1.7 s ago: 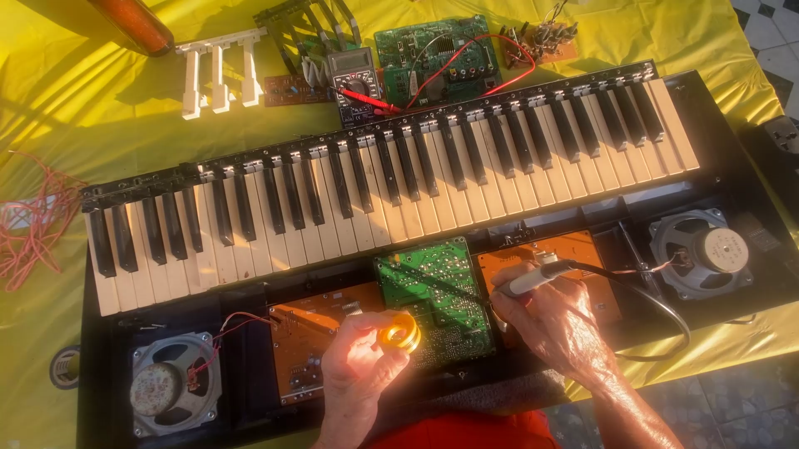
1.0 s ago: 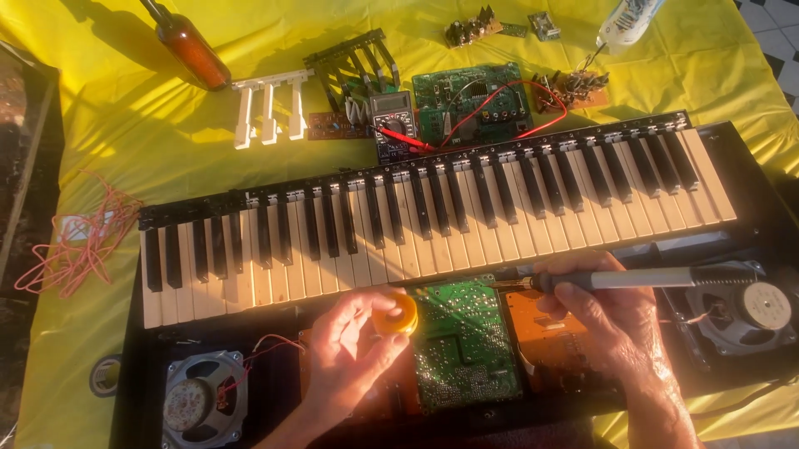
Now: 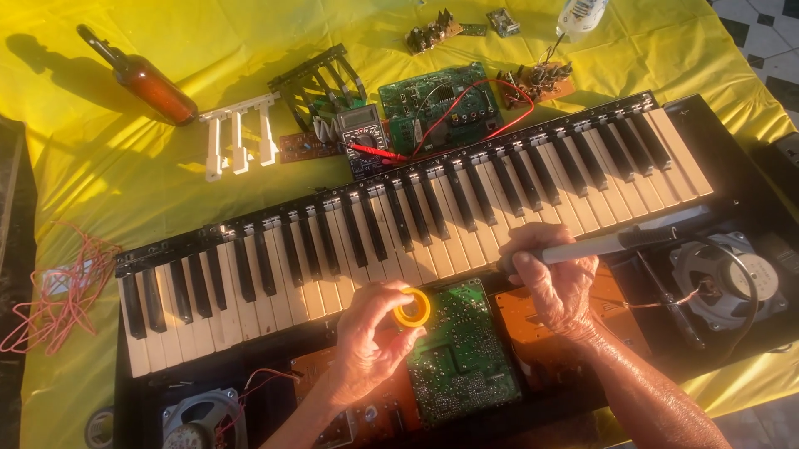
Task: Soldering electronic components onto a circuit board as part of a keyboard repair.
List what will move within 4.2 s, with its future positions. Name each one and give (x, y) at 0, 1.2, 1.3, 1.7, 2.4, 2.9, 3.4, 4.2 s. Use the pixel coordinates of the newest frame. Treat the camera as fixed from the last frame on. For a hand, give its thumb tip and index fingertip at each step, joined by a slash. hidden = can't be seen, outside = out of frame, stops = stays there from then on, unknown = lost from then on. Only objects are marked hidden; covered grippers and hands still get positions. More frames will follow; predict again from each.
grey-handled soldering iron: (558, 253) (521, 272) (533, 274) (520, 269) (529, 286) (516, 288) (514, 285) (520, 282)
yellow solder wire spool: (412, 308) (427, 322) (426, 323) (426, 321) (432, 335) (434, 334) (434, 335) (431, 329)
left hand: (421, 320)/(409, 300) (436, 335)/(424, 317) (436, 336)/(424, 317) (437, 336)/(423, 317) (439, 344)/(431, 332) (443, 344)/(436, 330) (442, 344)/(435, 330) (441, 342)/(432, 325)
right hand: (524, 248)/(507, 248) (498, 279)/(487, 263) (519, 269)/(500, 271) (510, 271)/(488, 257) (499, 284)/(490, 284) (494, 290)/(479, 285) (492, 283)/(483, 273) (495, 279)/(486, 268)

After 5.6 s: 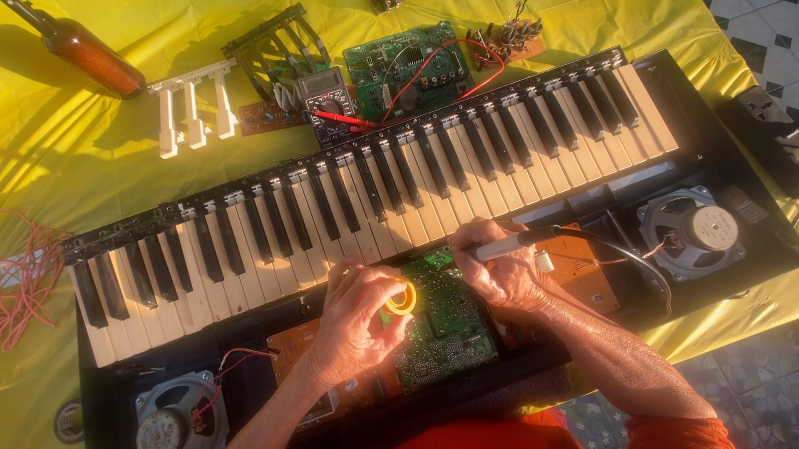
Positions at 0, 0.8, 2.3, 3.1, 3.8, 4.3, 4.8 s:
yellow solder wire spool: (399, 297) (392, 295) (394, 296) (382, 295) (394, 291) (412, 309) (420, 310)
left hand: (405, 305)/(401, 290) (395, 301)/(395, 283) (402, 299)/(397, 284) (391, 306)/(383, 283) (409, 304)/(393, 291) (426, 325)/(411, 310) (431, 325)/(418, 311)
right hand: (461, 251)/(457, 250) (456, 255)/(453, 251) (461, 262)/(454, 252) (451, 254)/(444, 245) (467, 237)/(459, 236) (462, 251)/(457, 250) (454, 252)/(464, 265)

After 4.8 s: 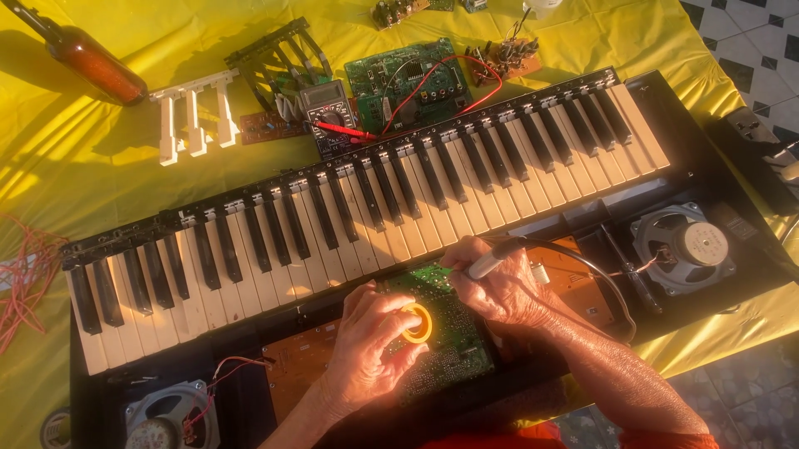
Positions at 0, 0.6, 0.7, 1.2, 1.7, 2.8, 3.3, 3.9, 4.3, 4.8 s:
yellow solder wire spool: (416, 323) (401, 322) (398, 321) (390, 319) (385, 320) (381, 319) (378, 317) (378, 319) (377, 318) (366, 310)
left hand: (426, 337)/(414, 323) (412, 332)/(401, 323) (409, 331)/(398, 322) (404, 332)/(391, 317) (401, 333)/(386, 317) (396, 331)/(383, 318) (387, 330)/(379, 317) (388, 332)/(379, 317) (387, 330)/(380, 317) (377, 322)/(366, 307)
right hand: (450, 264)/(459, 278) (458, 264)/(447, 263) (454, 267)/(446, 263) (451, 269)/(443, 265) stops

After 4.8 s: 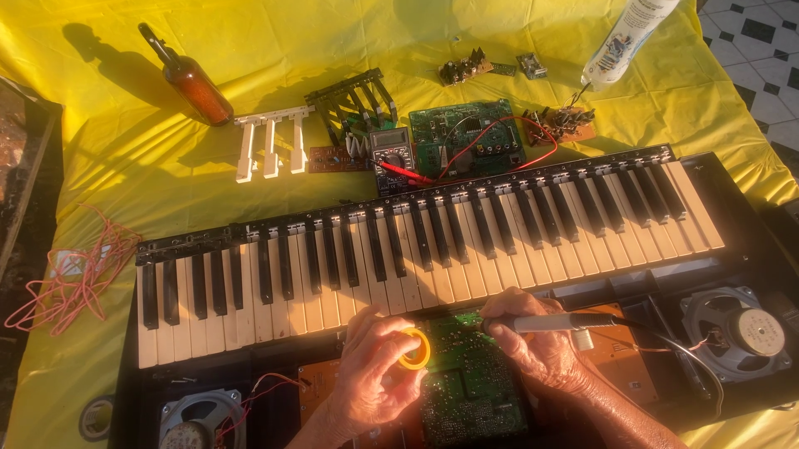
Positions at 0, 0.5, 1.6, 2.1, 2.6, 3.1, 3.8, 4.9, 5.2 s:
left hand: (422, 361)/(415, 345) (416, 355)/(407, 339) (429, 369)/(420, 353) (429, 365)/(424, 352) (430, 365)/(424, 352) (429, 366)/(424, 353) (428, 371)/(424, 359) (422, 372)/(418, 359) (424, 365)/(417, 357)

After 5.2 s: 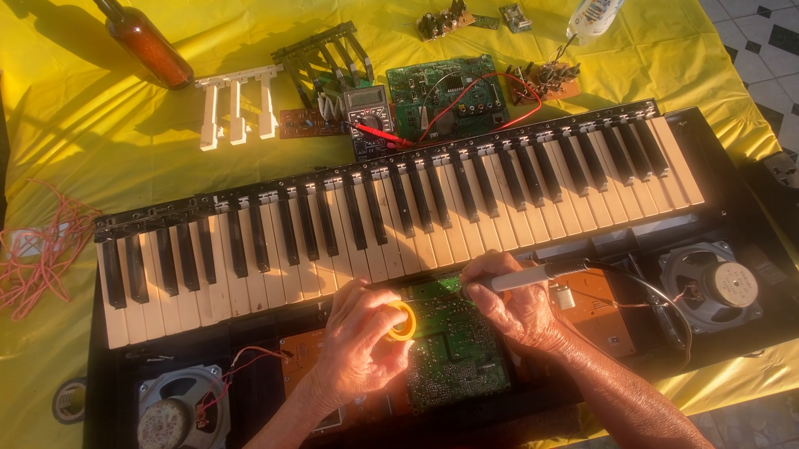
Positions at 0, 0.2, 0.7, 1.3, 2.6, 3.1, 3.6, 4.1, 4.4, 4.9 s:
grey-handled soldering iron: (504, 282) (504, 280) (502, 282) (498, 286) (498, 285) (490, 284) (484, 289) (515, 276) (509, 278) (501, 282)
yellow solder wire spool: (398, 321) (398, 320) (395, 321) (388, 322) (380, 319) (375, 315) (367, 315) (406, 332) (406, 331) (399, 330)
left hand: (407, 332)/(399, 324) (405, 332)/(399, 324) (401, 332)/(397, 325) (393, 329)/(394, 319) (386, 329)/(381, 312) (380, 321)/(377, 304) (375, 324)/(370, 302) (418, 343)/(407, 321) (414, 340)/(408, 320) (407, 340)/(402, 319)
right hand: (474, 286)/(467, 277) (473, 284)/(467, 273) (471, 287)/(464, 277) (466, 291)/(459, 282) (465, 290)/(456, 280) (458, 289)/(449, 276) (453, 297)/(443, 280) (485, 279)/(475, 272) (479, 280)/(469, 275) (471, 288)/(462, 278)

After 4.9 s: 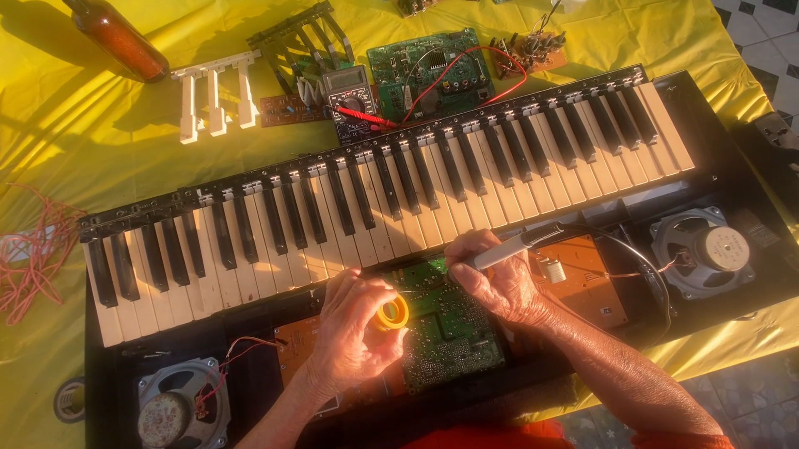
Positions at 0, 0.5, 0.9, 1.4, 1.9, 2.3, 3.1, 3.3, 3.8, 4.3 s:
right hand: (458, 265)/(450, 256) (461, 257)/(453, 248) (468, 253)/(459, 247) (469, 248)/(460, 244) (460, 257)/(451, 251) (456, 261)/(449, 252) (458, 261)/(449, 252) (455, 266)/(448, 259) stops

